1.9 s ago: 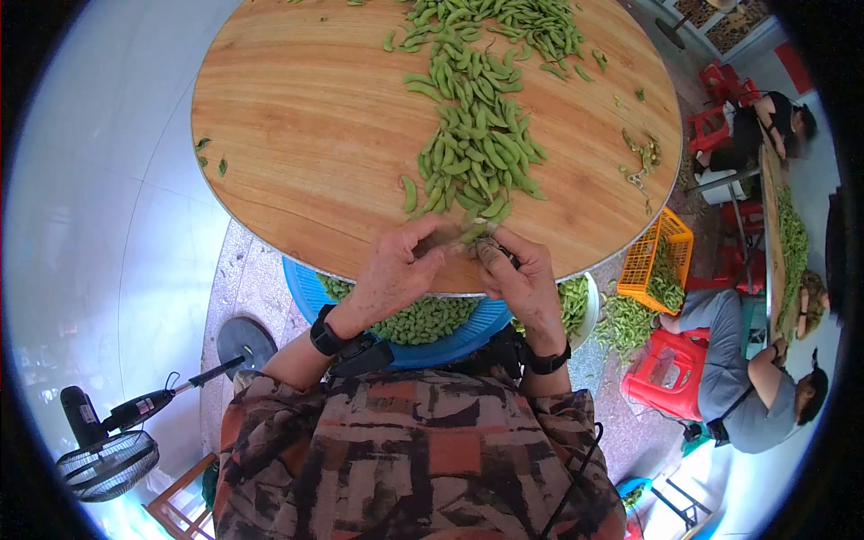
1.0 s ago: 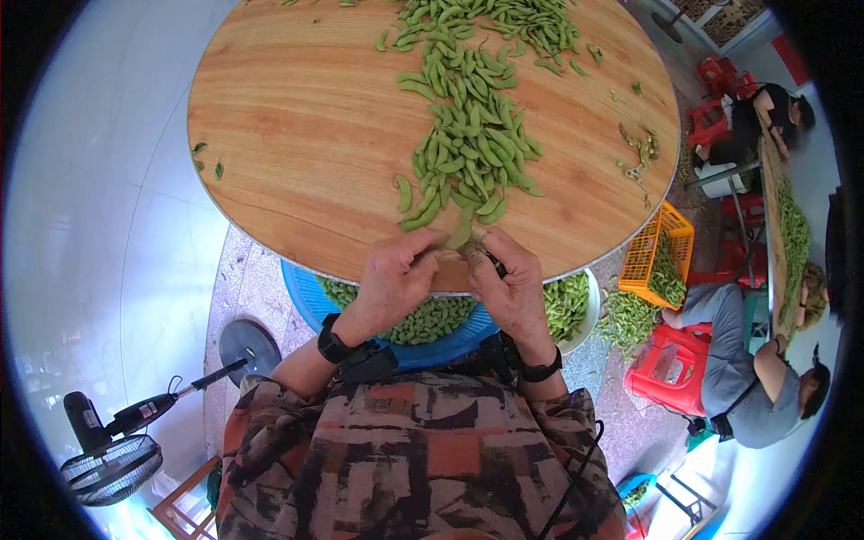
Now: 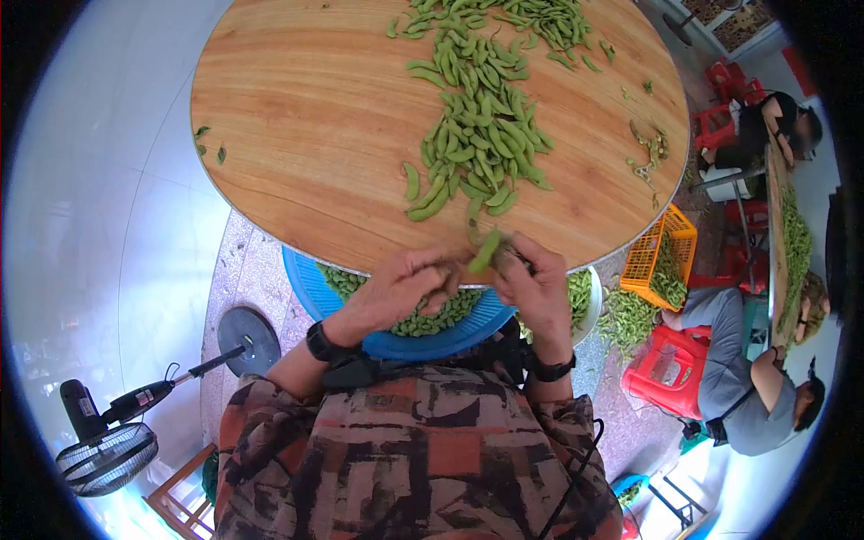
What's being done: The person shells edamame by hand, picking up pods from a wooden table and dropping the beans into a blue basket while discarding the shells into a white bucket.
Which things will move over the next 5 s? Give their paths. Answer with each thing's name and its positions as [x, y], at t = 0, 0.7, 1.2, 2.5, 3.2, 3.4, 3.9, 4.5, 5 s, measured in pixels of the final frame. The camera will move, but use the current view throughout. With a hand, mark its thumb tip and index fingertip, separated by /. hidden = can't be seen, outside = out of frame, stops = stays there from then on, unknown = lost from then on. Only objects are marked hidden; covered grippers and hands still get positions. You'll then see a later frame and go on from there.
green edamame pod: [474, 211] [477, 214] [475, 238] [467, 232] [472, 240] [458, 254] [458, 240] [464, 247] hidden
small black shelling tool: [520, 259] [558, 254] [514, 256] [509, 249] [508, 259] [504, 260] [482, 274] [503, 264] [618, 298]
left hand: [448, 274]/[473, 268] [461, 223]/[465, 209] [459, 246]/[461, 240] [459, 236]/[459, 231] [458, 249]/[456, 239] [453, 245]/[461, 259] [443, 248]/[458, 234] [446, 256]/[467, 245] [385, 200]/[468, 231]
right hand: [498, 266]/[490, 260] [543, 251]/[536, 232] [494, 250]/[482, 231] [485, 242]/[469, 229] [485, 255]/[478, 254] [483, 259]/[482, 259] [470, 258]/[466, 243] [483, 252]/[477, 241] [610, 299]/[603, 282]

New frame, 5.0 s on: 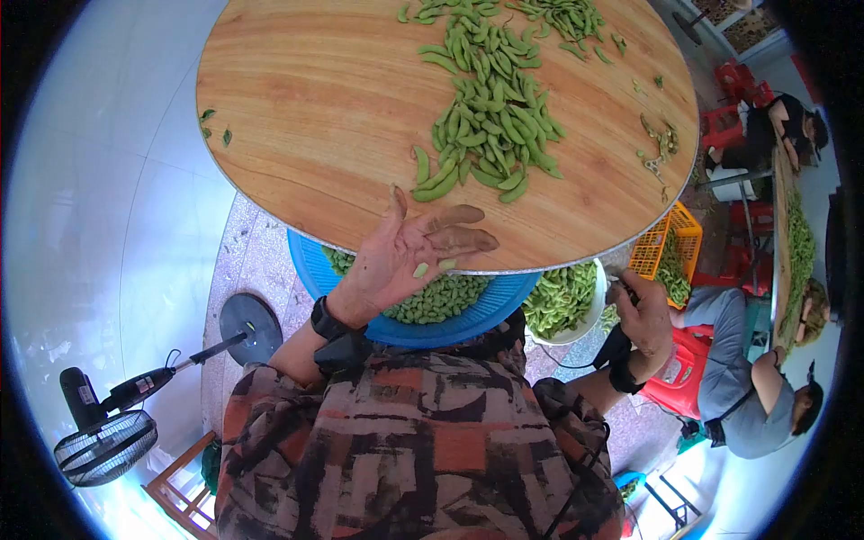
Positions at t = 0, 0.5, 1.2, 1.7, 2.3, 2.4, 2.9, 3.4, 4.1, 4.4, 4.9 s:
green edamame pod: [437, 189] [443, 186] [481, 210] [487, 235] [492, 228] [486, 222] [471, 204] [468, 205] [469, 206] [477, 222] [473, 215]
small black shelling tool: [626, 290] [603, 261] [513, 228] [519, 232] [527, 238] [523, 244] [487, 250] [486, 250] [500, 247] [506, 244] [517, 239]
left hand: [396, 182]/[479, 216] [429, 199]/[431, 180] [457, 229]/[456, 220] [468, 242]/[481, 227] [471, 233]/[484, 238] [478, 228]/[480, 220] [463, 195]/[482, 193] [459, 207]/[476, 204] [463, 216]/[476, 205] [460, 215]/[477, 219] [450, 223]/[469, 210]
right hand: [618, 290]/[611, 274] [586, 255]/[581, 235] [493, 224]/[478, 224] [505, 236]/[489, 230] [504, 242]/[488, 232] [495, 241]/[483, 226] [478, 233]/[478, 204] [475, 240]/[478, 214] [485, 226]/[488, 203] [500, 223]/[489, 227] [495, 223]/[491, 206]

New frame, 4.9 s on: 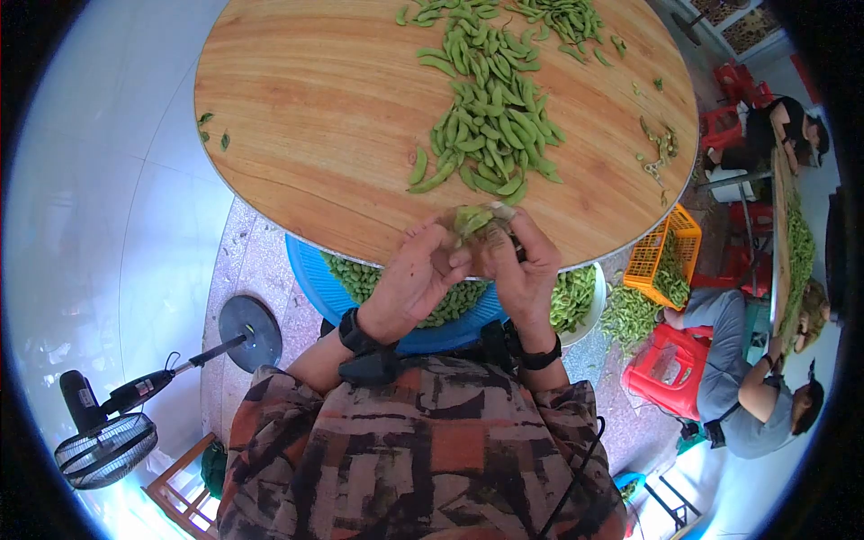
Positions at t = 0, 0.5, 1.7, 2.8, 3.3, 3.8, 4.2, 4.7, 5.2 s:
green edamame pod: [436, 178] [441, 175] [484, 227] [466, 216] [466, 213] [454, 201] [460, 216] [458, 217] hidden
small black shelling tool: [516, 246] [621, 282] [521, 241] [487, 249] [506, 240] [512, 239] [516, 247] [497, 251] [628, 294]
left hand: [448, 229]/[467, 216] [426, 196]/[430, 174] [472, 225]/[467, 229] [451, 223]/[470, 197] [455, 222]/[473, 209] [447, 208]/[459, 201] [448, 216]/[459, 213] [455, 228]/[467, 215] [428, 237]/[420, 239]
right hand: [493, 230]/[490, 212] [611, 276]/[602, 261] [494, 236]/[480, 231] [476, 233]/[480, 218] [486, 228]/[482, 208] [483, 229]/[489, 199] [484, 238]/[489, 212] [475, 240]/[478, 214] [603, 295]/[599, 283]

